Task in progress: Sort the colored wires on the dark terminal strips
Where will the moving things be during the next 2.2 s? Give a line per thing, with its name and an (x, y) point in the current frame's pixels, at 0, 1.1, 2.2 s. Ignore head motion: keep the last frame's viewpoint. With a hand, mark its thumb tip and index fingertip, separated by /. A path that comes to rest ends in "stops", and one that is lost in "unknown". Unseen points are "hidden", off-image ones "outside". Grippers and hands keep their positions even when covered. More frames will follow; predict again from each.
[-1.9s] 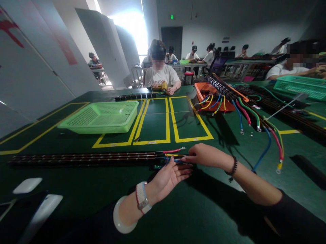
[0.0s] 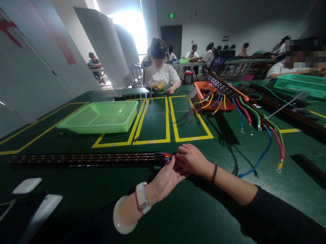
right hand: (175, 159)/(179, 160) (180, 161)/(185, 157) (179, 151)/(184, 157)

